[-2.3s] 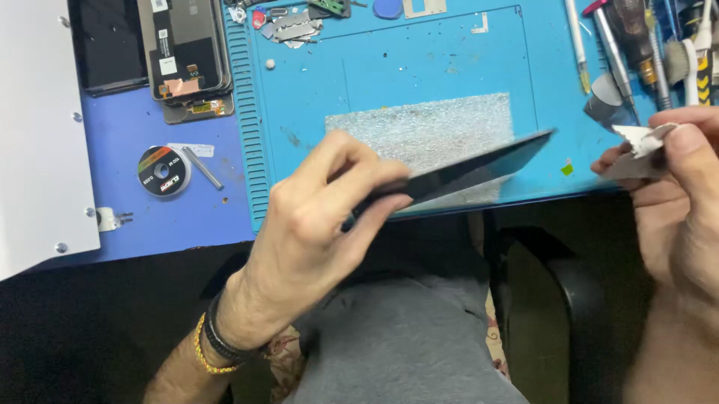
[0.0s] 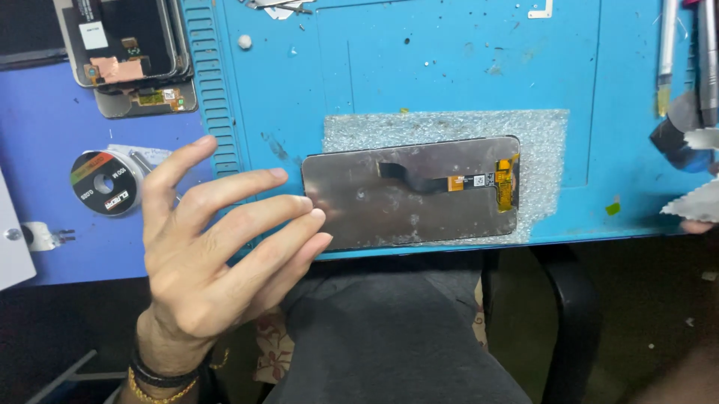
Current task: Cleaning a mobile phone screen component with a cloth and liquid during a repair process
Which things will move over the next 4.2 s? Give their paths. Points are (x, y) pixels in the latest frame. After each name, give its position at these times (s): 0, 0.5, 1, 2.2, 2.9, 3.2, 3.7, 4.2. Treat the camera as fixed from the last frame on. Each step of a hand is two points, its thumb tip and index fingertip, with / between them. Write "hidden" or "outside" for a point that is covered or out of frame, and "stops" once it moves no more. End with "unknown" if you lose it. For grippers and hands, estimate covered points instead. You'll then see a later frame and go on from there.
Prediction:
white cloth with zigzag edges: hidden (546, 313) (488, 325) (471, 309) outside stops
crumpled white wipe: hidden hidden hidden hidden outside outside outside (716, 379)
left hand: (325, 228)/(317, 220) (399, 338)/(404, 292) (426, 363)/(429, 356) outside/(442, 318) (451, 370)/(459, 344) (452, 385)/(457, 361) outside (641, 310)/(691, 281)

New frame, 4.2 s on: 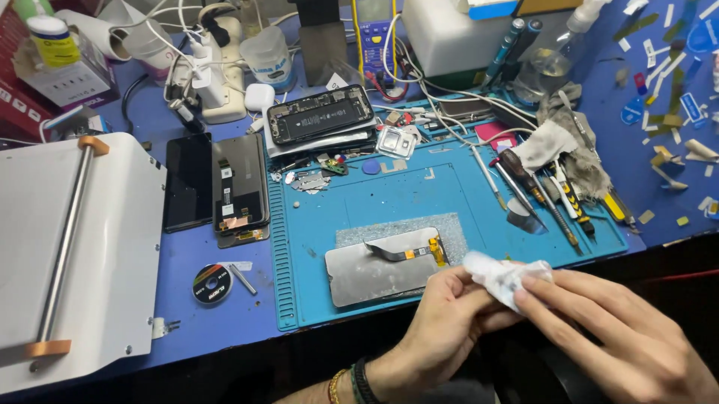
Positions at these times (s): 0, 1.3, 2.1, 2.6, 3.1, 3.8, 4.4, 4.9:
crumpled white wipe: (506, 278) (571, 301) (600, 309) (484, 324) (437, 311) (403, 371) (472, 321) (383, 274)
clear spray bottle: (550, 62) outside outside hidden hidden hidden hidden hidden
left hand: (506, 287)/(524, 269) (571, 294)/(578, 285) (601, 301)/(614, 292) (489, 317)/(493, 299) (441, 313)/(443, 287) (409, 349)/(416, 308) (409, 354)/(402, 325) (358, 309)/(315, 230)
right hand: (563, 352)/(523, 294) outside outside unknown

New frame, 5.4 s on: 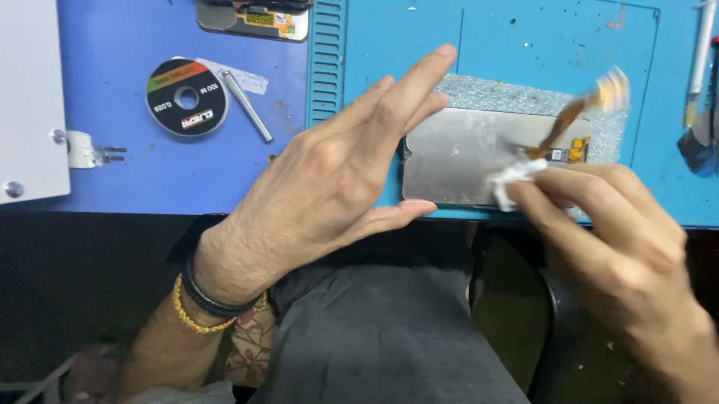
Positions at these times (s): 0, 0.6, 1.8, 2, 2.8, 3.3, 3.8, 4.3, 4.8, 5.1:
phone screen panel with orange flex cable: (492, 157) (494, 157) (496, 155) (504, 152) (493, 158) (486, 159) (484, 161) (500, 160) (511, 158) (515, 154)
crumpled white wipe: (515, 182) (468, 182) (480, 190) (445, 190) (465, 150) (456, 122) (437, 116) (481, 164) (540, 229) (604, 125)
left hand: (434, 213)/(436, 76) (434, 216)/(440, 67) (411, 204)/(441, 78) (414, 205)/(444, 74) (411, 214)/(439, 62) (420, 223)/(427, 10) (409, 222)/(417, 12) (417, 217)/(426, 11) (422, 220)/(446, 42) (449, 217)/(455, 48)
right hand: (539, 202)/(514, 180) (482, 199)/(471, 184) (501, 207)/(484, 193) (470, 229)/(453, 192) (495, 149)/(466, 145) (459, 127)/(452, 114) (444, 129)/(433, 112) (504, 185)/(477, 159) (582, 255)/(544, 229) (649, 120)/(600, 121)

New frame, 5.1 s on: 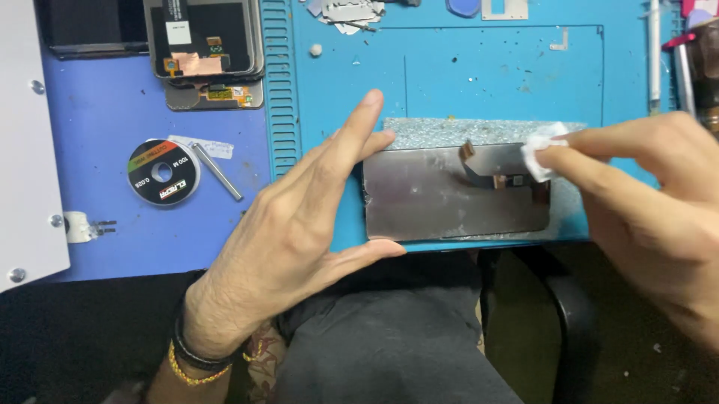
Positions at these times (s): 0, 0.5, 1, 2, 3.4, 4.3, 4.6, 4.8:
phone screen panel with orange flex cable: (456, 192) (441, 181) (441, 184) (477, 188) (475, 191) (459, 194) (501, 198) (504, 202)
crumpled white wipe: (544, 151) (464, 148) (464, 155) (700, 203) (631, 190) (550, 145) (621, 147) (612, 159)
left hand: (409, 253)/(370, 114) (405, 250)/(334, 102) (404, 253)/(336, 108) (488, 261)/(452, 199) (515, 217)/(546, 174) (530, 233)/(540, 199) (583, 271)/(545, 186) (521, 260)/(476, 155)
right hand: (586, 143)/(539, 149) (495, 189)/(456, 147) (501, 197)/(455, 149) (711, 200)/(676, 206) (669, 208)/(625, 192) (573, 183)/(545, 148) (651, 203)/(608, 153) (672, 191)/(608, 164)

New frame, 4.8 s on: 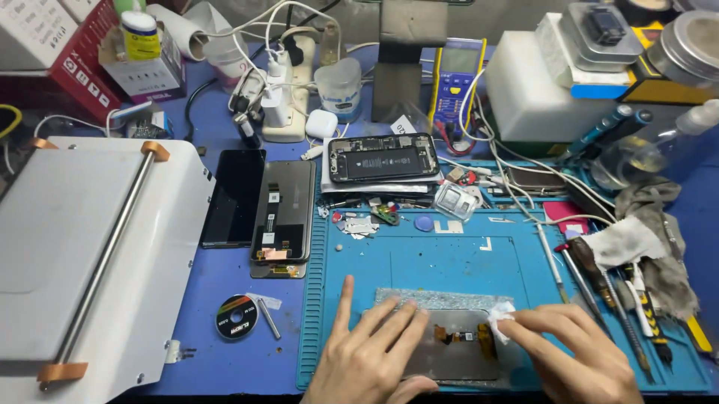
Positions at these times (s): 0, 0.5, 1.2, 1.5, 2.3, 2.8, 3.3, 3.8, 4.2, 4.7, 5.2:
phone screen panel with orange flex cable: (438, 345) (442, 352) (439, 333) (435, 318) (420, 305) (422, 306) (425, 307) (427, 308) (427, 332) (395, 324) (390, 324)
crumpled white wipe: (501, 319) (500, 298) (520, 347) (519, 352) (493, 385) (500, 362) (495, 376) (491, 377) (490, 336) (466, 380) (461, 370)
left hand: (442, 384)/(424, 311) (430, 383)/(442, 318) (423, 390)/(411, 329) (416, 306)/(422, 288) (440, 313)/(413, 282) (440, 313)/(414, 280) (443, 314)/(415, 281) (447, 319)/(417, 286) (447, 341)/(417, 307) (414, 329)/(385, 294) (411, 329)/(380, 298)
right hand: (537, 342)/(502, 322) (514, 314)/(497, 296) (514, 359)/(518, 359) (537, 353)/(541, 344) (488, 371)/(486, 368) (498, 352)/(500, 350) (486, 369)/(495, 376) (480, 368)/(489, 375) (471, 334)/(492, 354) (450, 375)/(471, 399) (446, 367)/(464, 390)

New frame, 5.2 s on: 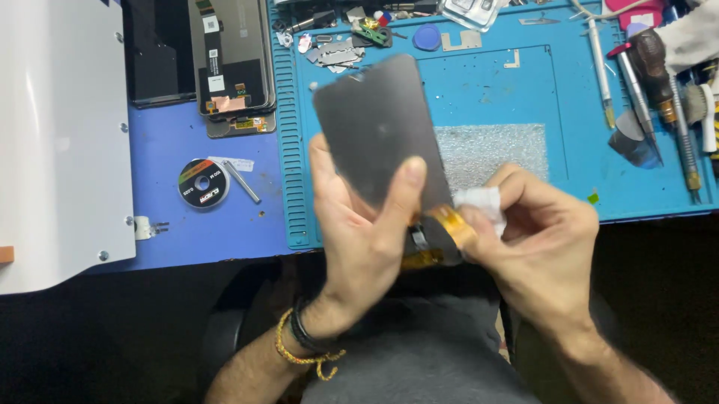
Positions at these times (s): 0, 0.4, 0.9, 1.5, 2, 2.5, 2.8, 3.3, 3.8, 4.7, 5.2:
phone screen panel with orange flex cable: (388, 163) (413, 173) (409, 167) (396, 158) (437, 205) (416, 206) (422, 212) (433, 237) (439, 243) (433, 240) (426, 233)
crumpled white wipe: (479, 209) (497, 179) (493, 182) (482, 195) (512, 129) (482, 178) (491, 192) (512, 169) (515, 183) (502, 169) (491, 222)
left hand: (415, 162)/(372, 130) (444, 180)/(394, 144) (442, 172)/(392, 138) (427, 166)/(371, 128) (466, 216)/(421, 169) (422, 152)/(401, 147) (433, 160)/(411, 150) (451, 185)/(423, 175) (459, 187)/(440, 172) (452, 191)/(421, 184) (435, 178)/(416, 159)
right hand: (459, 207)/(481, 229) (475, 169)/(496, 197) (475, 175)/(497, 199) (462, 194)/(487, 216) (496, 119)/(508, 147) (476, 187)/(473, 175) (478, 201)/(493, 198) (495, 173)/(514, 183) (497, 183)/(513, 195) (483, 170)/(499, 186) (475, 225)/(496, 228)

